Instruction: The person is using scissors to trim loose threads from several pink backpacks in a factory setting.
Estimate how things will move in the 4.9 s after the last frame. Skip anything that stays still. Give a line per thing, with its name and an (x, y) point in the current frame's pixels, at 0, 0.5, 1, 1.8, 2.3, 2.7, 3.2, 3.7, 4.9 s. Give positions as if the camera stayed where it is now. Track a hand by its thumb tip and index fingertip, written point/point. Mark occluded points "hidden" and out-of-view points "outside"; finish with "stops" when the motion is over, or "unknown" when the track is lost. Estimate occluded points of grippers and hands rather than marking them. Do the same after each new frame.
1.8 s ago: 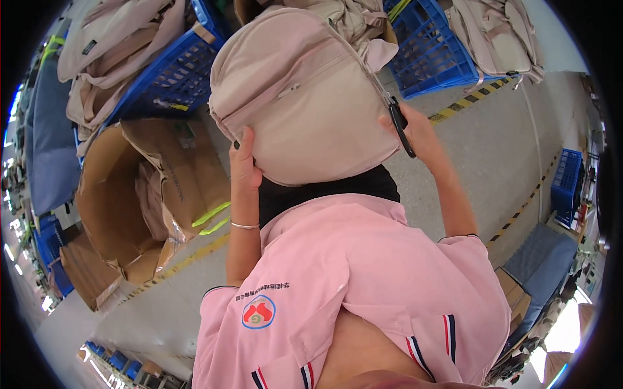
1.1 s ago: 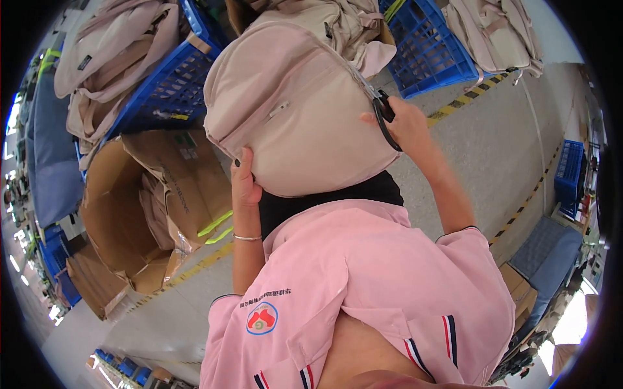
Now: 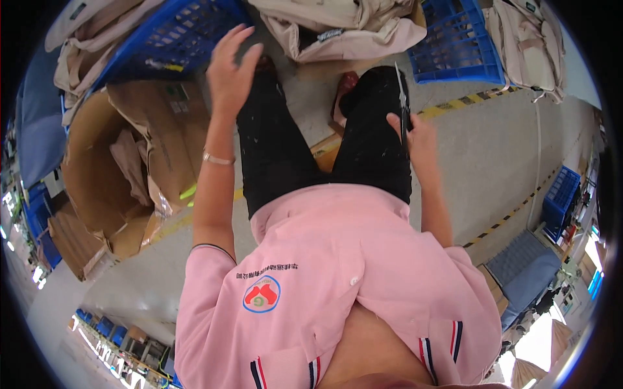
black-handled scissors: (404, 110) (395, 107) (400, 89) (382, 79) (356, 71) (379, 68) (370, 116) (361, 103) (355, 97)
pale pink backpack: (326, 10) outside (296, 92) (294, 105) (299, 100) (299, 102) (297, 96) stops
left hand: (253, 48)/(246, 31) (290, 11)/outside (290, 178)/(312, 144) (324, 53)/(324, 51) (326, 45)/(334, 46) (310, 35)/(309, 30) (299, 30)/(292, 28) stops
right hand: (388, 117)/(408, 131) (383, 117)/(400, 129) (372, 91)/(382, 101) (364, 93)/(378, 92) (348, 81)/(364, 73) (349, 71)/(358, 70) (356, 136)/(386, 120) (350, 126)/(376, 115) (347, 118)/(373, 102)

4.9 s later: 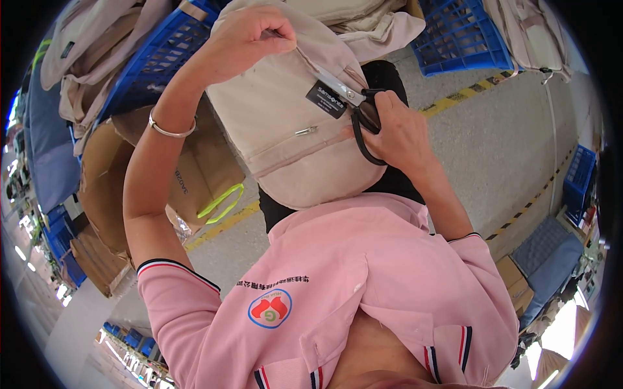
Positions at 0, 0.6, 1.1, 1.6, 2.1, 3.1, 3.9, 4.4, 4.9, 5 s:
black-handled scissors: (358, 104) (358, 100) (373, 95) (404, 95) (356, 81) (362, 90) (362, 89) (360, 89) (353, 82) (353, 83)
pale pink backpack: (292, 115) (291, 114) (288, 107) (209, 97) (261, 124) (286, 108) (285, 108) (286, 107) (281, 109) (280, 111)
left hand: (287, 45)/(283, 45) (295, 44)/(290, 42) (232, 134)/(231, 131) (146, 172)/(146, 159) (227, 69)/(228, 63) (280, 34)/(273, 37) (285, 38)/(284, 38) (286, 38)/(282, 41) (285, 43)/(280, 45) (282, 45)/(278, 46)
right hand: (352, 127)/(378, 107) (346, 123)/(376, 110) (358, 107)/(381, 110) (386, 91)/(378, 100) (337, 101)/(358, 92) (349, 112)/(382, 97) (351, 113)/(385, 100) (347, 110)/(382, 102) (342, 106)/(377, 94) (342, 107)/(376, 96)

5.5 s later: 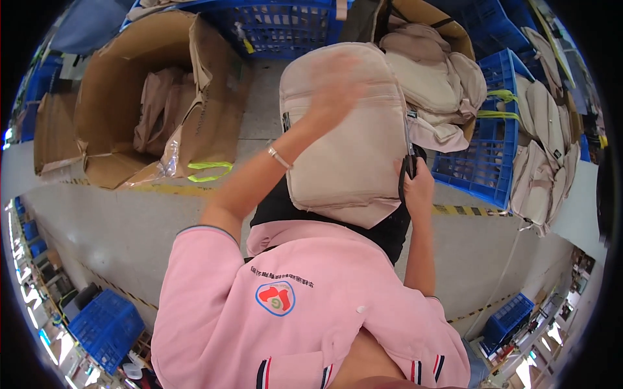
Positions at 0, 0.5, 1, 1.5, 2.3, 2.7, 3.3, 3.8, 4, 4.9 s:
black-handled scissors: (410, 159) (410, 163) (410, 140) (410, 141) (425, 145) (413, 150) (349, 114) (349, 103) (358, 99) (343, 90)
pale pink backpack: (344, 136) (345, 136) (345, 134) (346, 133) (312, 99) (184, 78) (230, 104) (239, 105) (242, 110) (237, 108)
left hand: (359, 91)/(352, 70) (303, 123)/(297, 116) (301, 125)/(296, 115) (302, 125)/(299, 115) (242, 106)/(239, 90) (105, 141)/(115, 115) (155, 155)/(158, 127) (161, 162)/(167, 128) (166, 161)/(170, 130) (163, 167)/(167, 132)
right hand: (397, 163)/(411, 171) (396, 165)/(412, 174) (396, 141)/(415, 156) (397, 142)/(415, 157) (416, 141)/(414, 161) (401, 152)/(404, 164) (328, 135)/(359, 131) (325, 122)/(357, 129) (335, 114)/(359, 123) (317, 110)/(354, 116)

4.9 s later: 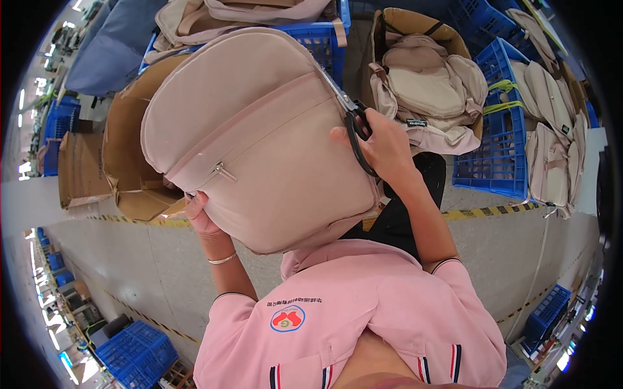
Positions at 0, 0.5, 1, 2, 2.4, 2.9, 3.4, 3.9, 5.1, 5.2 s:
black-handled scissors: (351, 113) (407, 126) (410, 165) (453, 183) (480, 182) (434, 175) (434, 189) (445, 199) (420, 172) (412, 166)
pale pink backpack: (261, 141) (182, 142) (194, 136) stops
pale pink backpack: (426, 88) (426, 88) (426, 88) (439, 77) (438, 105) (379, 161) (389, 172) (396, 174) (371, 172) (371, 170)
left hand: (198, 198)/(199, 166) (120, 186)/(127, 169) (195, 134)/(199, 128) (402, 65)/(401, 64) (339, 150)/(374, 141) (369, 145)/(378, 130) (404, 124)/(405, 121) (410, 117)/(412, 116) (402, 138)/(412, 135) (405, 139)/(414, 136)
right hand: (332, 134)/(365, 134) (396, 126)/(396, 135) (398, 163)/(407, 176) (446, 176)/(439, 186) (474, 179)/(455, 176) (418, 182)/(422, 180) (420, 192)/(429, 193) (425, 196)/(436, 193) (423, 184)/(431, 179) (416, 179)/(423, 175)

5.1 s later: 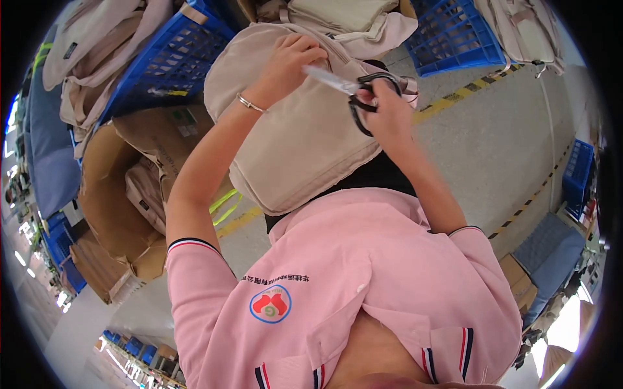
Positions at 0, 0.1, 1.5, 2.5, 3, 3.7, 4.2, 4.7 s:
black-handled scissors: (354, 90) (343, 89) (320, 103) (382, 128) (368, 126) (382, 123) (369, 129) (461, 85)
pale pink backpack: (292, 126) (291, 125) (286, 128) (304, 131) (299, 129) (297, 118) (220, 127) (111, 215)
left hand: (314, 67)/(322, 57) (319, 65)/(326, 56) (299, 59)/(292, 54) (311, 66)/(296, 67) (314, 66)/(299, 70) (225, 143)/(225, 141) (178, 163)/(176, 157) (104, 153)/(104, 143)
right hand: (366, 101)/(371, 93) (357, 100)/(361, 92) (332, 101)/(348, 91) (366, 155)/(396, 129) (352, 153)/(385, 135) (368, 129)/(384, 130) (352, 131)/(363, 137) (409, 74)/(419, 64)

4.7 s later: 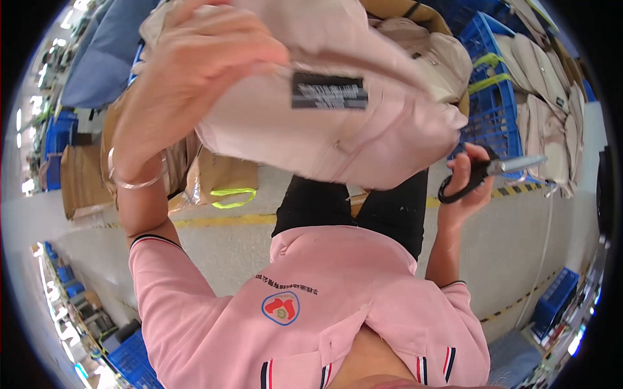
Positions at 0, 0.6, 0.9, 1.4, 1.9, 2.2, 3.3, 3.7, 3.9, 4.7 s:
black-handled scissors: (484, 169) (406, 150) (413, 153) (402, 146) (447, 149) (428, 166) (434, 174) (438, 176) (436, 180) (442, 183)
pale pink backpack: (326, 97) (360, 129) (364, 129) (361, 130) (297, 111) (143, 106) (203, 120) stops
left hand: (259, 67)/(263, 61) (349, 80)/(347, 79) (347, 77)/(346, 76) (344, 79)/(344, 77) (238, 78)/(242, 71) (78, 166)/(80, 156) (414, 110)/(413, 102) (396, 113)/(408, 96) (395, 108)/(409, 95) (391, 72)/(384, 77)
right hand: (452, 150)/(461, 146) (391, 165)/(409, 155) (399, 168)/(425, 155) (392, 164)/(416, 156) (432, 153)/(430, 159) (419, 160)/(420, 169) (423, 170)/(421, 181) (429, 172)/(426, 182) (428, 176)/(423, 188) (434, 179)/(427, 188)

